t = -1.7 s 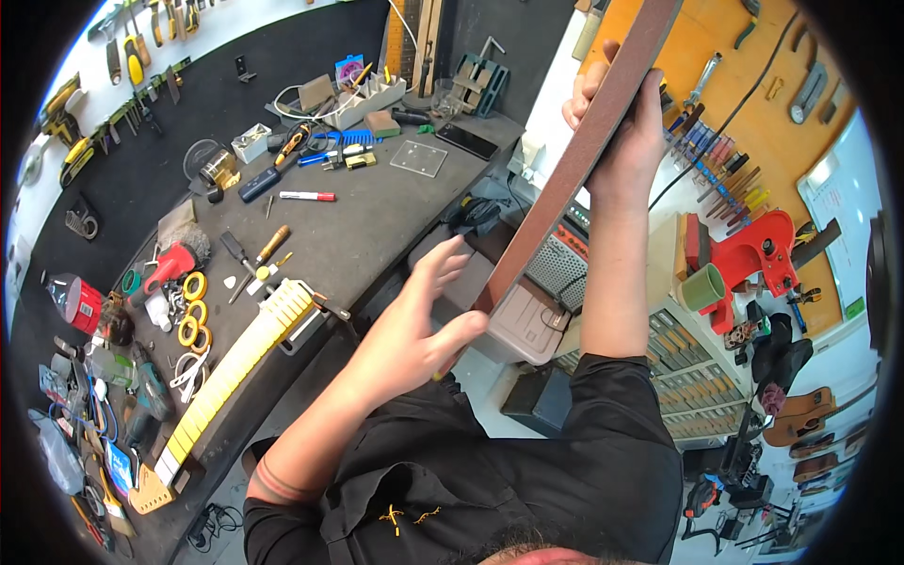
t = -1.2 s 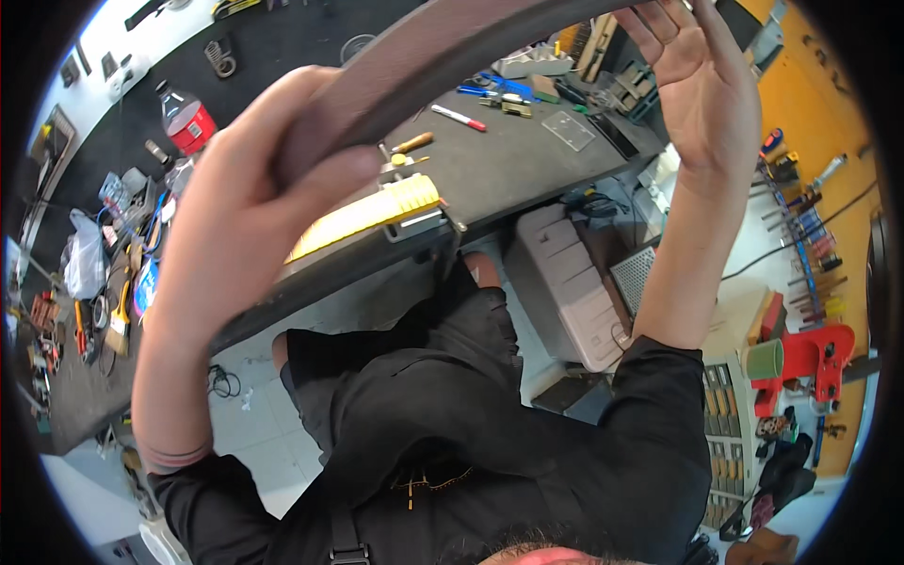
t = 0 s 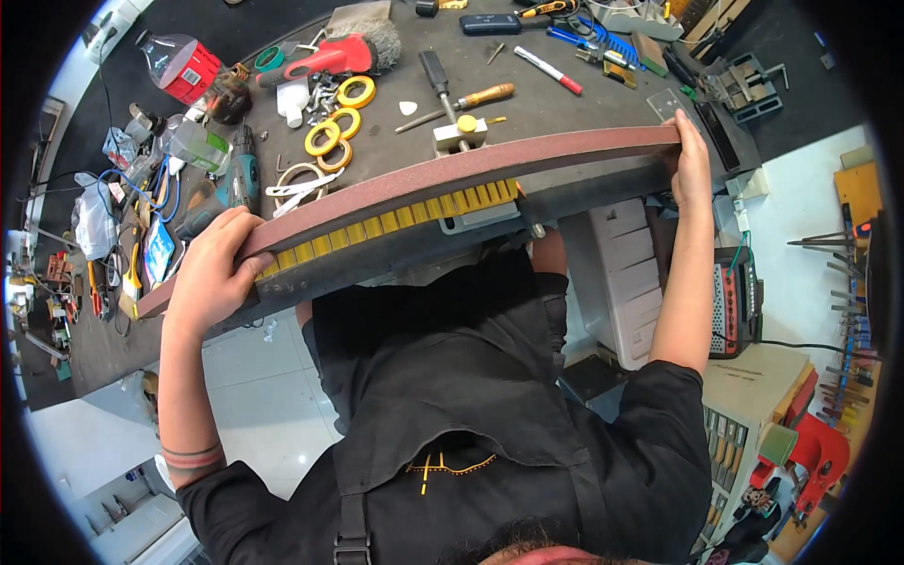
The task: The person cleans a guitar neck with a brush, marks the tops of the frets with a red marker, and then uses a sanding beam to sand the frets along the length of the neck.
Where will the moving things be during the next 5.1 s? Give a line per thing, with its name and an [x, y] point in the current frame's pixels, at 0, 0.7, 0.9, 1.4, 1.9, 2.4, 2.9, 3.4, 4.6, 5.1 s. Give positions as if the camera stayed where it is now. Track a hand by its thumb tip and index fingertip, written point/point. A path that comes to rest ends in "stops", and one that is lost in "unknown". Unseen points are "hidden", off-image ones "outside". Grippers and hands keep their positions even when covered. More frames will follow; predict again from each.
long reddish-brown sanding beam: [421, 179] [424, 188] [413, 210] [406, 221] [413, 230] [415, 231] [428, 214] [429, 189] [399, 217] [401, 208]
left hand: [264, 259]/[255, 232] [278, 257]/[249, 232] [242, 288]/[209, 269] [235, 295]/[200, 279] [226, 303]/[194, 288] [231, 302]/[196, 288] [241, 291]/[207, 276] [268, 267]/[231, 253] [214, 293]/[181, 283] [209, 290]/[178, 281]
right hand: [680, 114]/[667, 119] [682, 120]/[670, 101] [649, 136]/[634, 115] [639, 143]/[622, 117] [635, 150]/[616, 123] [642, 155]/[624, 124] [655, 142]/[639, 109] [669, 121]/[655, 97] [615, 129]/[598, 99] [602, 126]/[581, 98]

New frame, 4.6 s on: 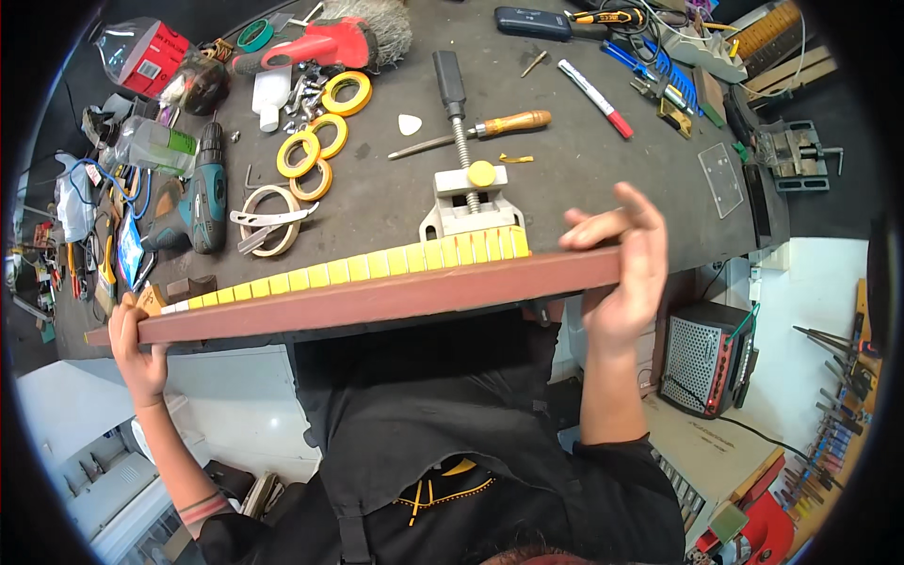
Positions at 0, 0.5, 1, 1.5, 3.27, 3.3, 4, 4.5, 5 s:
long reddish-brown sanding beam: [374, 301] [378, 288] [382, 276] [389, 261] [410, 240] [419, 229] [404, 238] [358, 256] [352, 251]
left hand: [179, 328]/[148, 310] [174, 326]/[143, 310] [194, 320]/[158, 303] [223, 309]/[180, 288] [217, 305]/[176, 290] [235, 291]/[190, 275] [243, 310]/[214, 250] [204, 305]/[179, 274] [169, 262]/[174, 274]
right hand: [665, 216]/[652, 162] [651, 208]/[632, 156] [678, 197]/[660, 153] [708, 192]/[698, 148] [705, 193]/[685, 161] [720, 179]/[701, 152] [709, 192]/[703, 172] [663, 195]/[650, 172] [656, 196]/[643, 174]

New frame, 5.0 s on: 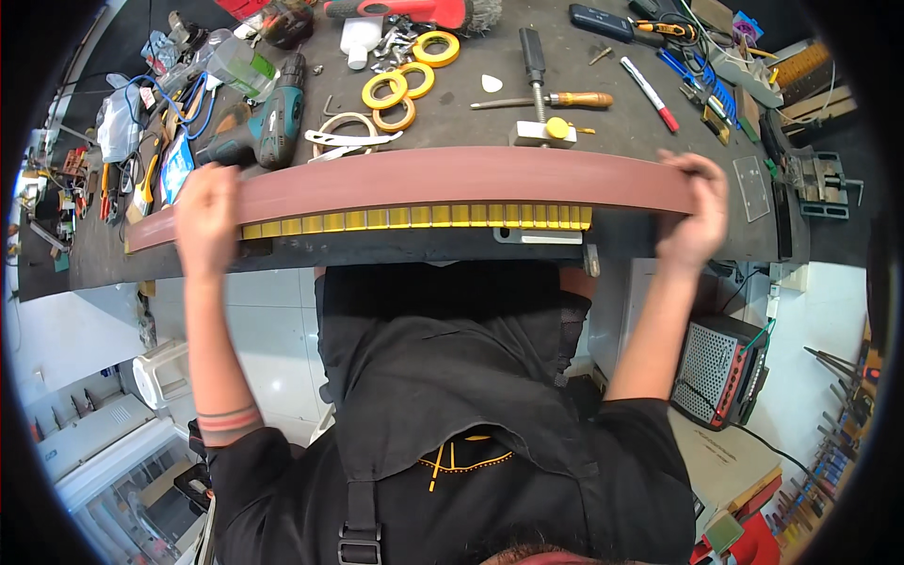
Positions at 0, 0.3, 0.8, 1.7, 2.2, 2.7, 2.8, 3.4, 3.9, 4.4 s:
long reddish-brown sanding beam: [428, 175] [459, 166] [469, 164] [481, 209] [449, 209] [436, 180] [434, 177] [485, 169] [492, 195] [481, 229]
left hand: [227, 172]/[226, 189] [282, 151]/[271, 167] [285, 150]/[274, 163] [249, 196]/[248, 210] [219, 197]/[215, 214] [199, 180]/[192, 196] [201, 178]/[195, 194] [287, 148]/[273, 153] [250, 169]/[237, 185] [204, 197]/[202, 215]
right hand: [693, 178]/[683, 157] [731, 180]/[724, 160] [735, 176]/[727, 158] [732, 215]/[724, 188] [705, 218]/[697, 187] [681, 179]/[668, 153] [676, 168]/[663, 143] [740, 187]/[733, 165] [735, 212]/[724, 192] [701, 240]/[687, 220]

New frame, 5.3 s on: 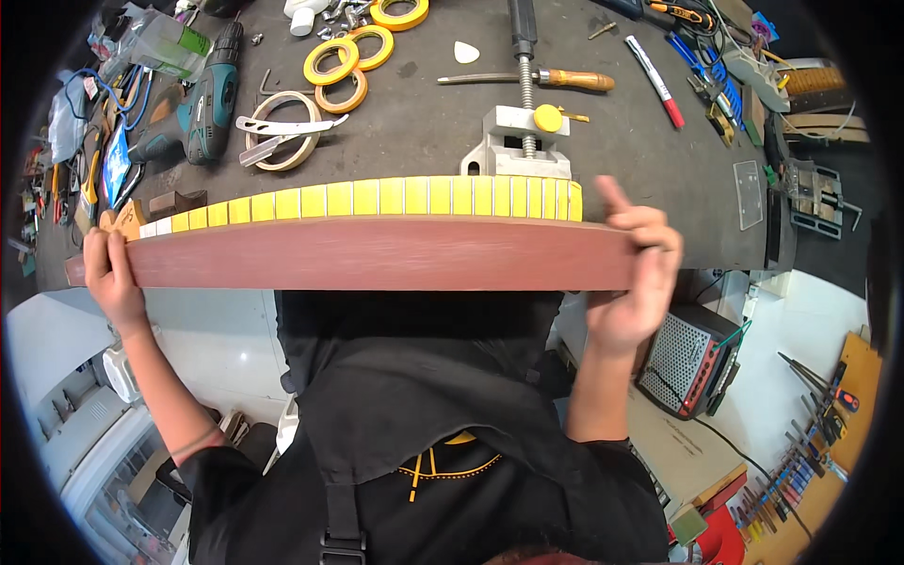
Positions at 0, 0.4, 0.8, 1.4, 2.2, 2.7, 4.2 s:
long reddish-brown sanding beam: [379, 254] [372, 215] [401, 167] [398, 165] [387, 180] [418, 203] [384, 164]
left hand: [123, 222]/[119, 250] [126, 201]/[121, 225] [158, 157]/[147, 178] [141, 169]/[138, 170] [122, 186]/[118, 208] [141, 186]/[134, 216] [232, 150]/[215, 146]
right hand: [669, 250]/[647, 225] [686, 217]/[666, 195] [711, 193]/[697, 167] [697, 174]/[682, 141] [677, 175]/[656, 144] [701, 204]/[680, 183] [756, 209]/[748, 188]

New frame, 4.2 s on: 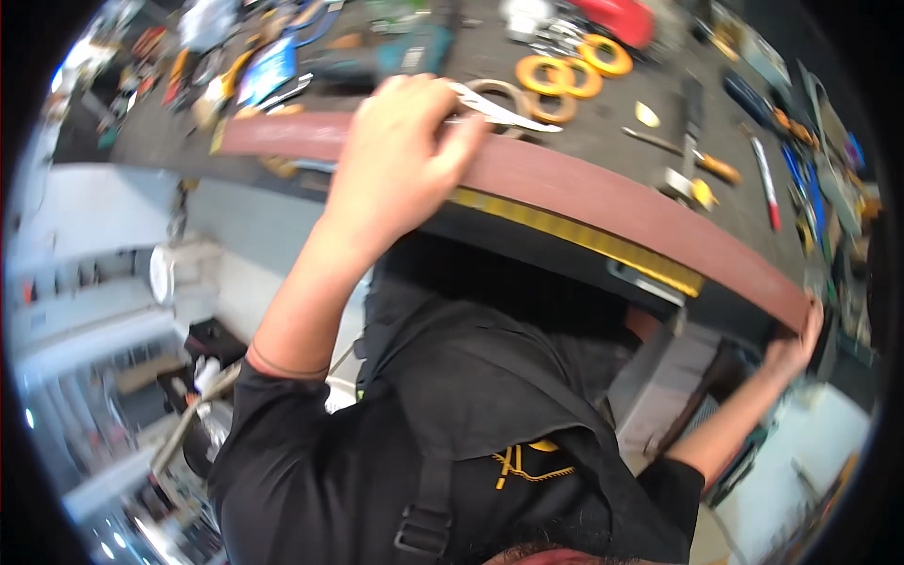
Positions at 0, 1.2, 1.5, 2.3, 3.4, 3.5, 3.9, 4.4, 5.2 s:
long reddish-brown sanding beam: [551, 179] [470, 154] [470, 144] [526, 179] [460, 152] [514, 153] [488, 139] [538, 151] [490, 151]
left hand: [444, 111]/[421, 100] [205, 113]/[212, 101] [215, 113]/[226, 100] [263, 113]/[274, 97] [209, 113]/[218, 98] [254, 101]/[268, 86] [236, 108]/[248, 93] [263, 104]/[281, 89] [216, 106]/[228, 94]
right hand: [814, 310]/[812, 290] [806, 290]/[800, 265] [814, 300]/[810, 279] [820, 342]/[818, 320] [807, 304]/[804, 283] [821, 322]/[819, 301] [818, 309]/[815, 287] [825, 318]/[823, 299] [809, 295]/[805, 272]

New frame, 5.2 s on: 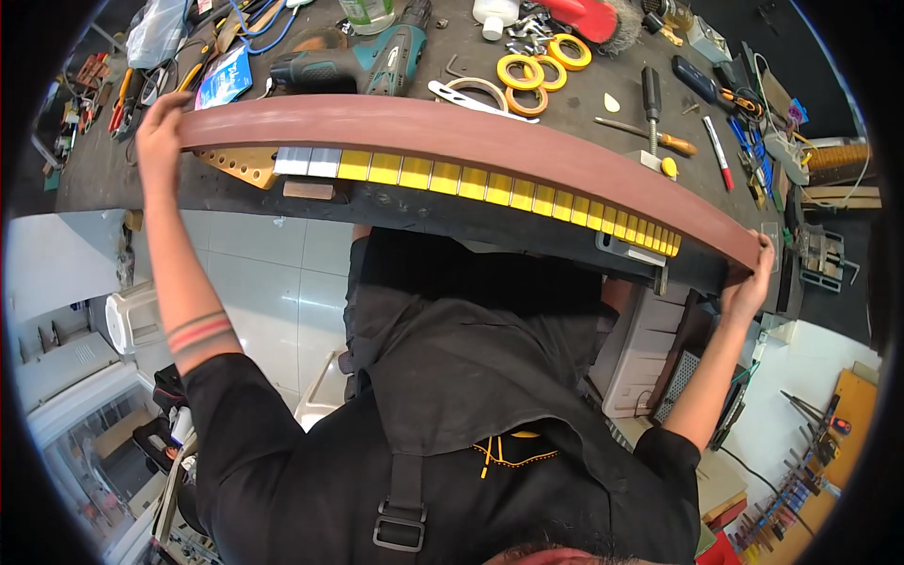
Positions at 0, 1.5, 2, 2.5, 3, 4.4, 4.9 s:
long reddish-brown sanding beam: [494, 143] [602, 181] [606, 181] [588, 198] [575, 217] [562, 165] [508, 155]
left hand: [188, 100]/[201, 86] [227, 97]/[241, 92] [221, 94]/[233, 84] [200, 111]/[213, 102] [185, 126]/[198, 116] [219, 95]/[232, 82] [161, 114]/[167, 101]
right hand: [772, 258]/[765, 240] [786, 282]/[780, 270] [786, 279]/[782, 265] [781, 292]/[777, 276] [773, 307]/[769, 291] [783, 279]/[779, 261] [762, 257]/[754, 236]

